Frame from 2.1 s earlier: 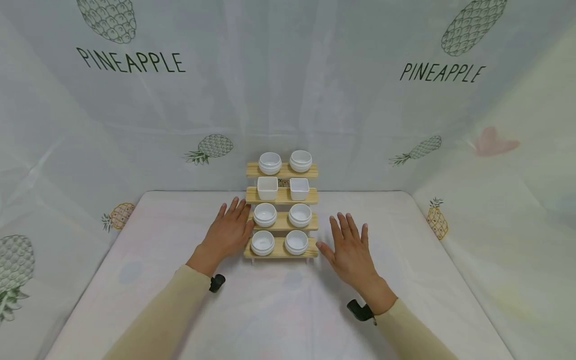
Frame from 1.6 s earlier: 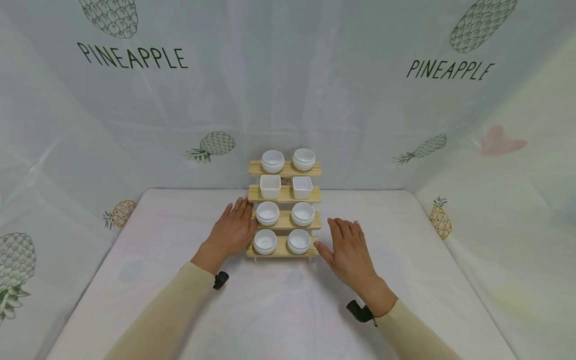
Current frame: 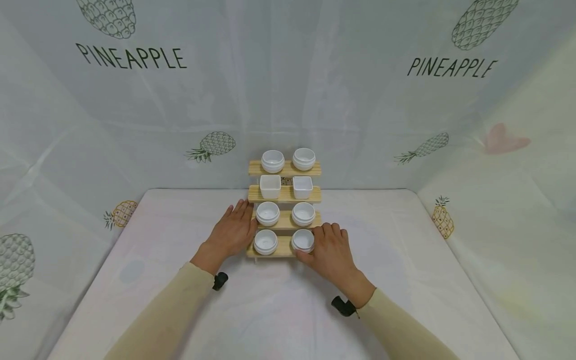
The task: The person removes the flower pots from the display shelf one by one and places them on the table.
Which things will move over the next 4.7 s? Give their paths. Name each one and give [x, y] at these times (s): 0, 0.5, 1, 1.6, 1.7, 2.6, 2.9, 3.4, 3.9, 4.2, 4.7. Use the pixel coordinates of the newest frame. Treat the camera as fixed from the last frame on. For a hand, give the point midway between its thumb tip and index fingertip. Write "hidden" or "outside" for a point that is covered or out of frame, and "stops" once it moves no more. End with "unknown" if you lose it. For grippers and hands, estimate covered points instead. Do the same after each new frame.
round white flower pot: [302, 241] [311, 242] [344, 233] [340, 220] stops
right hand: [306, 248] [316, 247] [349, 239] [344, 225] [342, 225] [343, 222] [343, 223] [344, 223] [346, 218] [340, 217] [305, 232]

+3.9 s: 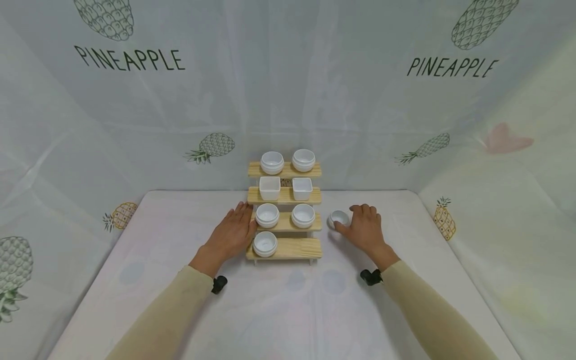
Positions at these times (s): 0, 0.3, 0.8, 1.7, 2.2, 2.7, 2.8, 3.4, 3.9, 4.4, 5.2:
round white flower pot: [265, 244] [265, 244] [265, 244] [263, 244] [267, 246] [271, 248] [273, 250] [303, 252] [345, 239] [361, 228] [361, 222]
right hand: [346, 219] [340, 218] [305, 234] [268, 250] [270, 250] [273, 252] [276, 253] [308, 255] [352, 243] [369, 231] [369, 228]

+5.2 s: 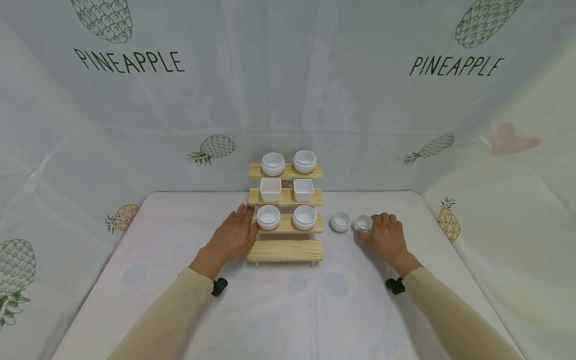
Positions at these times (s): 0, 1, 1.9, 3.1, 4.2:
right hand: [372, 229] [369, 227] [322, 217] [307, 220] [320, 226]

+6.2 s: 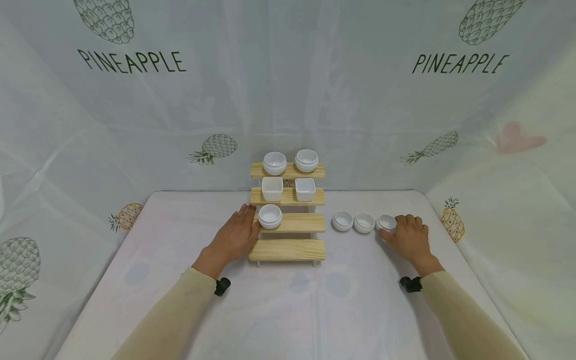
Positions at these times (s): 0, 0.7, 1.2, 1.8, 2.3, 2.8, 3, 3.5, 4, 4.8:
right hand: [395, 229] [394, 229] [393, 229] [389, 229] [388, 228] [386, 220] [378, 214] [353, 212] [305, 225] [272, 222]

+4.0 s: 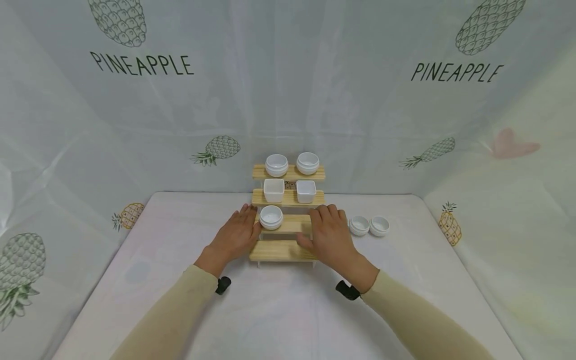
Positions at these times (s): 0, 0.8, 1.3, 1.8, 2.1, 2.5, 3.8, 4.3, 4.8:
round white flower pot: [271, 217] [270, 218] [274, 220] [290, 222] [310, 222] [343, 219] [400, 221] stops
right hand: [306, 226] [274, 222] [277, 224] [294, 227] [315, 226] [349, 224] [409, 230] [408, 233] [409, 235]

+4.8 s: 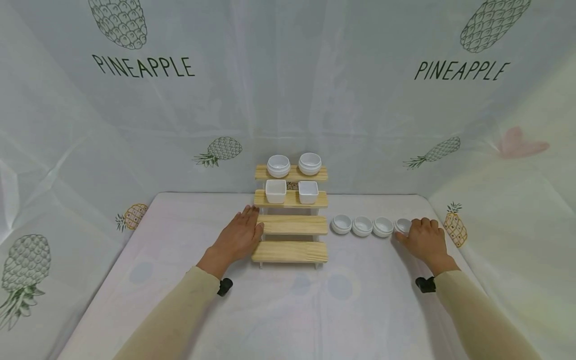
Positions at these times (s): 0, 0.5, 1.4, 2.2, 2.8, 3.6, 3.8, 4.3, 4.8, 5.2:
square white flower pot: [308, 192] [308, 192] [308, 192] [308, 192] [307, 194] [317, 202] [324, 207] [339, 222] [352, 240] [347, 247]
right hand: [413, 236] [411, 230] [371, 206] [314, 194] [318, 197] [328, 205] [334, 209] [348, 225] [362, 243] [355, 251]

